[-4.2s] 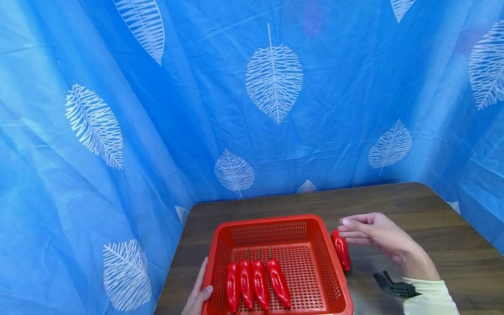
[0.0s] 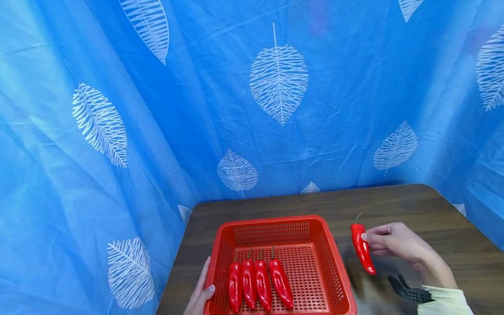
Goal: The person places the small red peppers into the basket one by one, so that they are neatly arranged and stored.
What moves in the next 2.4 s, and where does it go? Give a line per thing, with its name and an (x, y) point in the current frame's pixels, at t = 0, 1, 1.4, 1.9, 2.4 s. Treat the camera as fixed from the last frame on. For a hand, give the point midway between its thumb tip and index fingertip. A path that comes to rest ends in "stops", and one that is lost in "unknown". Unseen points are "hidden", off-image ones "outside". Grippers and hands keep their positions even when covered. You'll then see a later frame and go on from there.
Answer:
small red pepper: (362, 249) (311, 256) (295, 264) (292, 274) (290, 289)
right hand: (366, 236) (313, 244) (296, 254) (293, 270) (292, 279)

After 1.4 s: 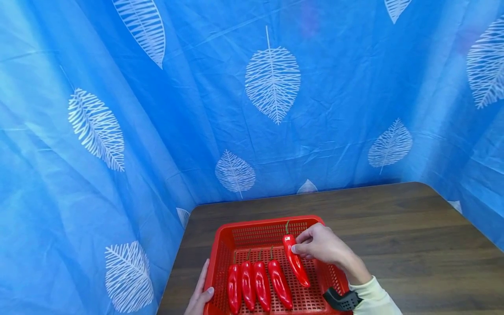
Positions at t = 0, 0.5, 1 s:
small red pepper: (295, 260) (292, 270) (291, 285)
right hand: (295, 250) (294, 266) (292, 275)

